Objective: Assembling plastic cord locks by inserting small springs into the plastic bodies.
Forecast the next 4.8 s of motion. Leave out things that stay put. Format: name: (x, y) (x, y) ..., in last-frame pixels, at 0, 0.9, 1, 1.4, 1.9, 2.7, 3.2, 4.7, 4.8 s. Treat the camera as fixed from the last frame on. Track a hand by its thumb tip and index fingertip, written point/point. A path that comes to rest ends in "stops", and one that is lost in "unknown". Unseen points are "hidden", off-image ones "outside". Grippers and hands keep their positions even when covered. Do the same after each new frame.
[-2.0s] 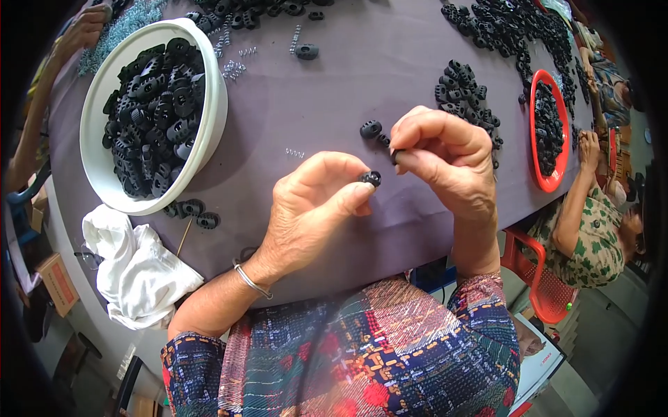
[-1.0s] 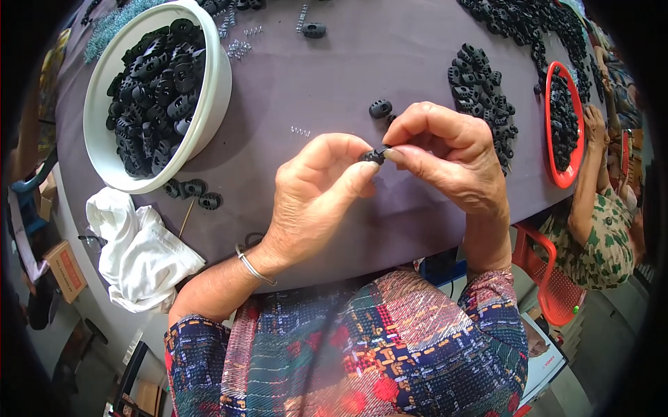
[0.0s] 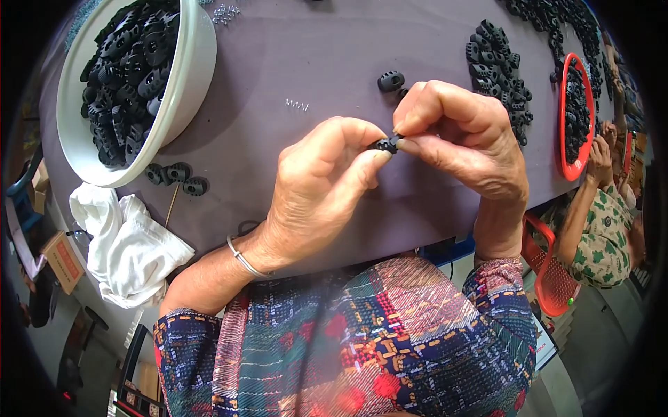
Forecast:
black cord lock body: (384, 146) (378, 143) (379, 143) (374, 138) (379, 136) (373, 134) (374, 141) (369, 128) (374, 122)
black cord lock plunger: (396, 139) (388, 137) (391, 137) (383, 134) (389, 127) (383, 120) (380, 126) (376, 114) hidden
left hand: (380, 155)/(376, 140) (375, 157)/(368, 142) (377, 153)/(371, 140) (371, 147)/(366, 136) (375, 147)/(376, 131) (365, 136)/(370, 127) (365, 142)/(366, 135) (348, 118)/(359, 128) (358, 123)/(365, 132)
right hand: (405, 141)/(409, 136) (399, 142)/(406, 131) (403, 140)/(404, 130) (395, 136)/(396, 126) (399, 134)/(403, 126) (374, 150)/(386, 95) (372, 159)/(385, 109) (364, 145)/(383, 111) (370, 142)/(385, 107)

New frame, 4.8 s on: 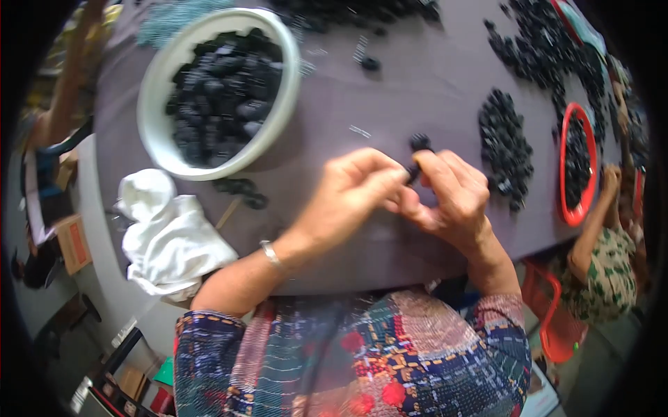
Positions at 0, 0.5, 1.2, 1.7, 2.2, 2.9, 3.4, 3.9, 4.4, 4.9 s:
black cord lock body: (411, 173) (431, 168) hidden hidden hidden hidden hidden hidden hidden hidden
tangle of small metal springs: (307, 68) hidden hidden hidden hidden (376, 117) (366, 111) (391, 127) (381, 135) (381, 127)
left hand: (400, 173)/(404, 180) (419, 182)/(421, 178) (428, 244)/(427, 227) (418, 231)/(419, 223) (415, 229)/(417, 225) (418, 229)/(418, 223) (420, 246)/(416, 235) (418, 240)/(419, 234) (420, 238)/(417, 233) (420, 245)/(422, 237)
right hand: (406, 189)/(421, 163) (439, 159)/(432, 156) (356, 43)/(350, 25) (353, 118)/(334, 94) (302, 43)/(282, 27) (391, 117)/(365, 94) (386, 139)/(373, 120) (413, 127)/(402, 112) (397, 135)/(394, 121) (403, 132)/(399, 120)

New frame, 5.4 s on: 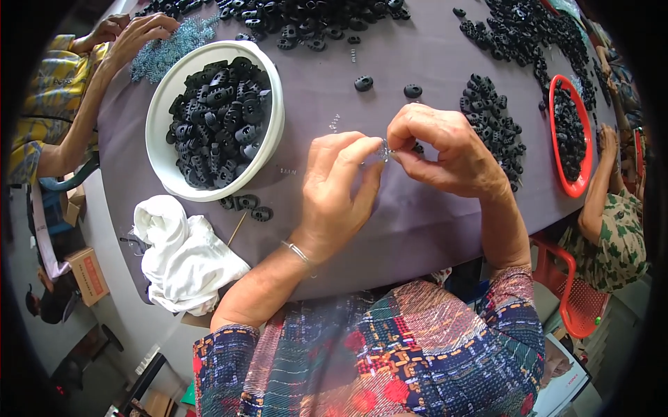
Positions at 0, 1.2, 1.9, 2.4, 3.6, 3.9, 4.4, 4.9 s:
tangle of small metal springs: (384, 152) (377, 138) (354, 145) stops
left hand: (367, 164)/(373, 140) (361, 157)/(353, 152) (350, 147)/(349, 124) (414, 246)/(398, 238) (418, 271)/(408, 252) (416, 266)/(406, 250) (417, 263)/(412, 249) (416, 264)/(414, 250)
right hand: (401, 152)/(402, 145) (392, 127)/(388, 115) (394, 124)/(389, 114) (381, 146)/(372, 135) (301, 166)/(299, 157) (361, 137)/(352, 128) (389, 159)/(384, 152) (378, 161)/(376, 148)

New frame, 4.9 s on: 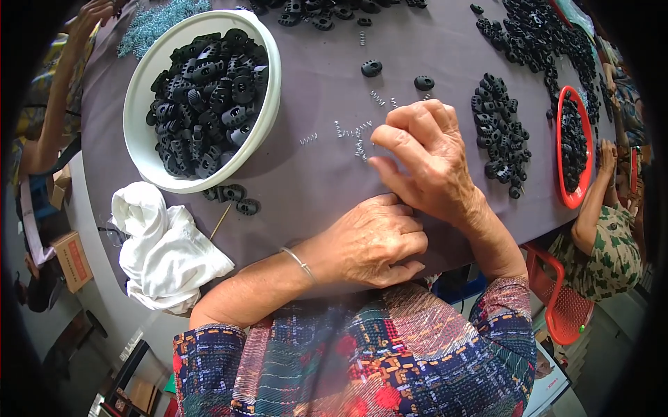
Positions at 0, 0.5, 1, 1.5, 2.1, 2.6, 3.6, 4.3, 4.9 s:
small metal spring: (361, 151) (370, 144) (384, 144) (390, 165) (390, 168) (385, 165) (388, 169) (396, 170) (396, 170)
left hand: (412, 265)/(411, 251) (414, 266)/(405, 252) (402, 204)/(404, 200) (382, 173)/(385, 144) (384, 179)/(380, 167) (384, 176)/(379, 164) (377, 179)/(379, 170) (373, 179)/(379, 164) (379, 176)/(386, 166)
right hand: (380, 154)/(381, 140) (388, 152)/(388, 144) (406, 152)/(404, 147) (413, 168)/(411, 157) (407, 164)/(412, 158) (407, 165)/(410, 156) (417, 157)/(419, 150) (413, 146)/(425, 125) (414, 141)/(413, 122)

